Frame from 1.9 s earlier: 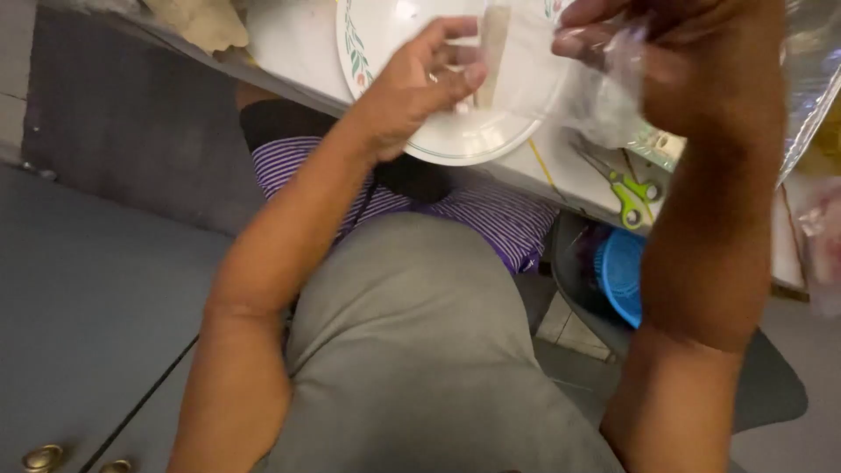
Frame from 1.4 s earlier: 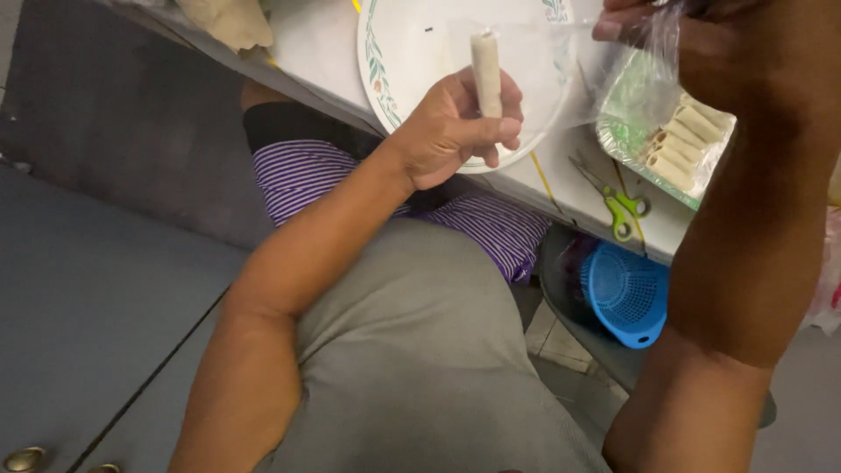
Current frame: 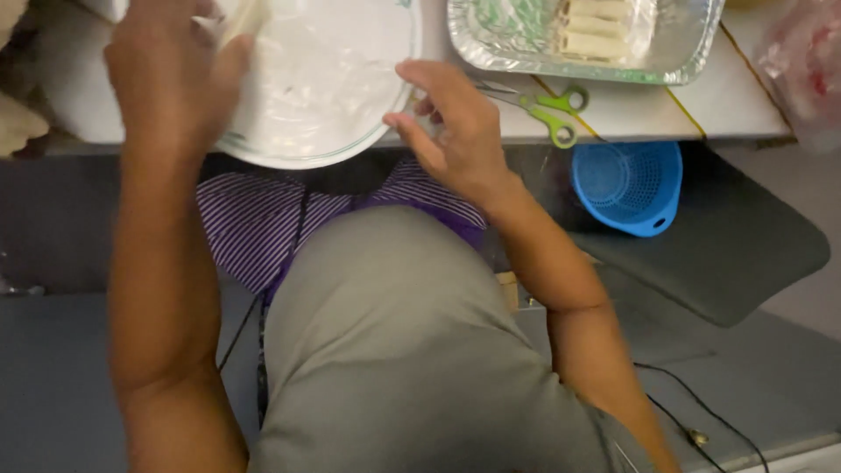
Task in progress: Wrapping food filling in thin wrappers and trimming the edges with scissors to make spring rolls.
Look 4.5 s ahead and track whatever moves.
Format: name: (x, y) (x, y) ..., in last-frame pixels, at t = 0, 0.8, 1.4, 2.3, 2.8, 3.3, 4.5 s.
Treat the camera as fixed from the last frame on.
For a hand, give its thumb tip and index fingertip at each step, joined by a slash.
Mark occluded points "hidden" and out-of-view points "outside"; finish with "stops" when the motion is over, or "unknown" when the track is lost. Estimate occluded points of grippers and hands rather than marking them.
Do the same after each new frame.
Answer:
spring roll in clear plastic: (244, 21) (204, 58) stops
clear plastic sheet: (322, 76) (281, 92) stops
foil tray of spring rolls: (585, 20) (585, 20) (585, 20) (554, 1) outside stops
left hand: (240, 40)/(213, 22) (176, 65)/(139, 40) (167, 84)/(130, 69) (173, 74)/(136, 55) (155, 57)/(113, 35) (132, 52)/(94, 18) (141, 46)/(103, 28)
right hand: (387, 113)/(400, 75) (440, 142)/(443, 137) (522, 117)/(524, 109) outside unknown

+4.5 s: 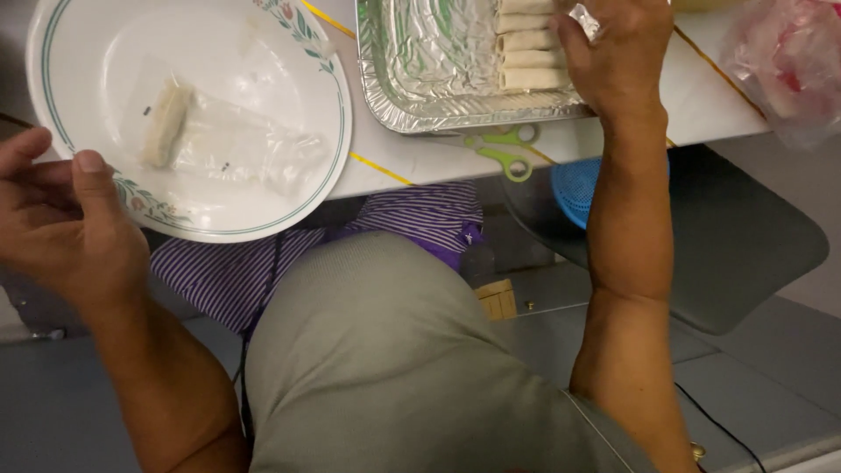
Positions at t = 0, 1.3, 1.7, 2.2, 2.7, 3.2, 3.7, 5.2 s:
pale spring roll: hidden (540, 1) (510, 67) (353, 183) (317, 201) (308, 207) (307, 216) (270, 214)
left hand: (83, 150)/(45, 137) (118, 149)/(81, 137) (233, 168)/(210, 139) (351, 215)/(334, 169) (328, 213)/(312, 180) (325, 231)/(299, 187) (319, 241)/(302, 215) (248, 216)/(262, 212)
right hand: (555, 17)/(566, 11) (548, 15)/(551, 11) (515, 72)/(512, 55) (355, 195)/(350, 169) (319, 240)/(314, 184) (317, 241)/(314, 198) (332, 242)/(317, 209) (337, 246)/(313, 198)

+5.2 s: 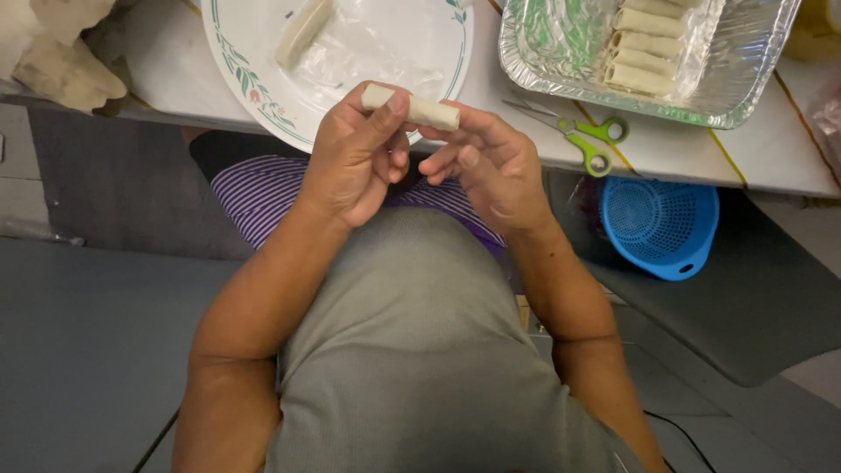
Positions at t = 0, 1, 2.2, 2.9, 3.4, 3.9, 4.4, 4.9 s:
pale spring roll: (411, 108) (436, 123) (419, 134) (309, 32) stops
left hand: (404, 96)/(403, 106) (436, 141)/(421, 114) (425, 158)/(412, 117) (315, 53)/(291, 25) (326, 74)/(272, 18) (304, 82)/(254, 38) (299, 77)/(257, 42) (319, 65)/(276, 35)
right hand: (462, 156)/(447, 109) (456, 141)/(480, 86) (443, 132)/(462, 99) (345, 56)/outside (361, 72)/(341, 33) (357, 72)/(329, 52) (352, 78)/(334, 44) (352, 77)/(339, 42)

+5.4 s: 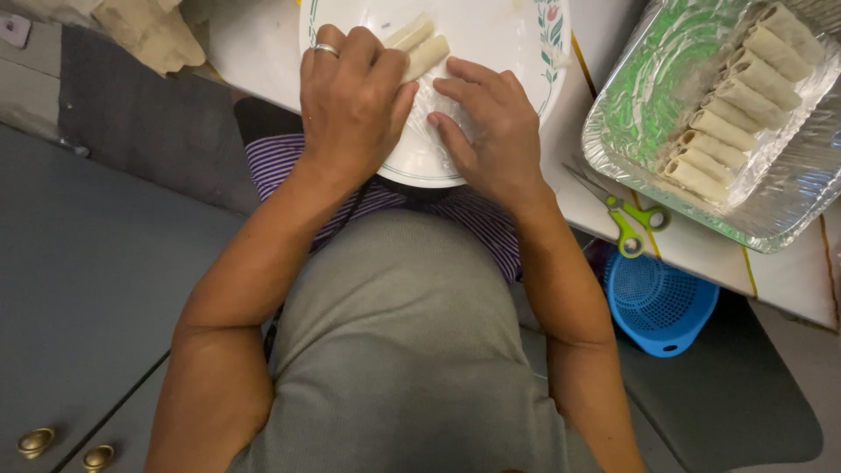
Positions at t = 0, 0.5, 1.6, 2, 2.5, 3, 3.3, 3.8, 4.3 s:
pale spring roll: (418, 60) (419, 77) (449, 187) (451, 197) (443, 199) (442, 197) (446, 196) (441, 201) (451, 207)
left hand: (414, 83)/(390, 76) (417, 96)/(405, 78) (461, 210)/(463, 171) (464, 216)/(472, 185) (454, 213)/(464, 188) (455, 211)/(468, 180) (457, 208)/(468, 183) (458, 207)/(470, 187) (473, 219)/(480, 195)
right hand: (434, 111)/(439, 84) (444, 108)/(476, 59) (458, 204)/(504, 155) (472, 207)/(496, 189) (462, 207)/(480, 196) (462, 204)/(482, 192) (469, 208)/(494, 192) (471, 207)/(481, 201) (478, 214)/(497, 202)

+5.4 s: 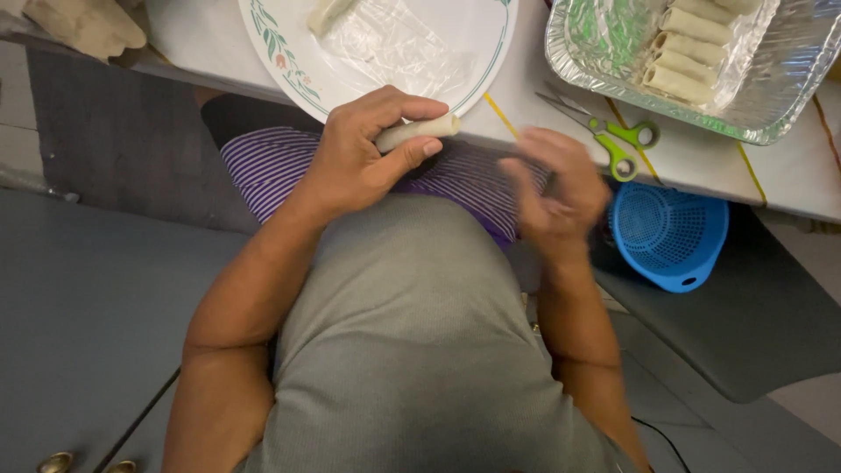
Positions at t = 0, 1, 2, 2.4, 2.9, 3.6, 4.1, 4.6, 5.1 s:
pale spring roll: (417, 133) (456, 149) (572, 105) (581, 58) (585, 13) (554, 66) (534, 84) (530, 86) (554, 79)
foil tray of spring rolls: (691, 47) (691, 47) (736, 53) (740, 29) (732, 9) (739, 19) stops
green-handled scissors: (601, 129) (601, 129) (601, 129) (601, 129) (601, 129) (607, 121) (610, 130) (643, 144) (574, 183)
left hand: (440, 140)/(447, 110) (472, 157)/(475, 134) (586, 113)/(593, 96) (594, 64)/(597, 48) (602, 15)/outside (566, 79)/(572, 49) (553, 97)/(557, 65) (549, 98)/(553, 68) (571, 92)/(581, 64)
right hand: (508, 157)/(523, 145) (637, 159)/(641, 142) (715, 118)/(731, 95) (721, 91)/(733, 71) (724, 56)/(749, 31) (643, 152)/(662, 130) (634, 166)/(654, 139) (638, 168)/(665, 145) (568, 230)/(565, 184)

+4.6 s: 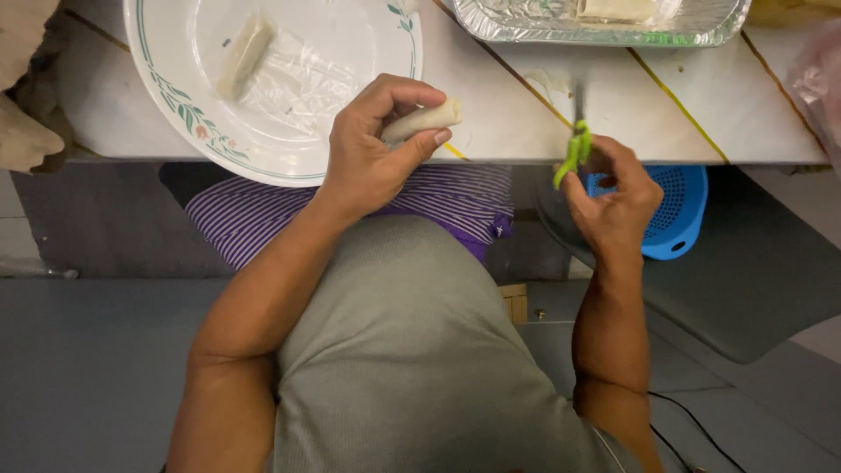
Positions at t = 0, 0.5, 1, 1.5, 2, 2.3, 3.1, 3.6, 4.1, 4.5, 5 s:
pale spring roll: (422, 122) (443, 111) (451, 117) (449, 121) (447, 124) stops
green-handled scissors: (578, 135) (515, 188) (484, 189) (480, 186) (476, 187) (475, 188) (474, 188) (473, 190) (478, 194) (472, 184) (471, 184)
left hand: (445, 129)/(438, 103) (464, 119)/(463, 94) (471, 122)/(470, 99) (467, 127)/(469, 106) (466, 130)/(470, 111) (463, 133)/(469, 114) (469, 136)/(471, 117) (465, 136)/(471, 114) (465, 131)/(467, 109) (468, 133)/(469, 114) (469, 139)/(473, 118)
right hand: (569, 165)/(588, 140) (504, 245)/(496, 198) (479, 247)/(464, 205) (471, 243)/(462, 204) (468, 243)/(459, 206) (465, 243)/(458, 206) (463, 244)/(458, 207) (463, 244)/(458, 208) (474, 253)/(456, 210) (462, 241)/(451, 203) (464, 240)/(452, 204)

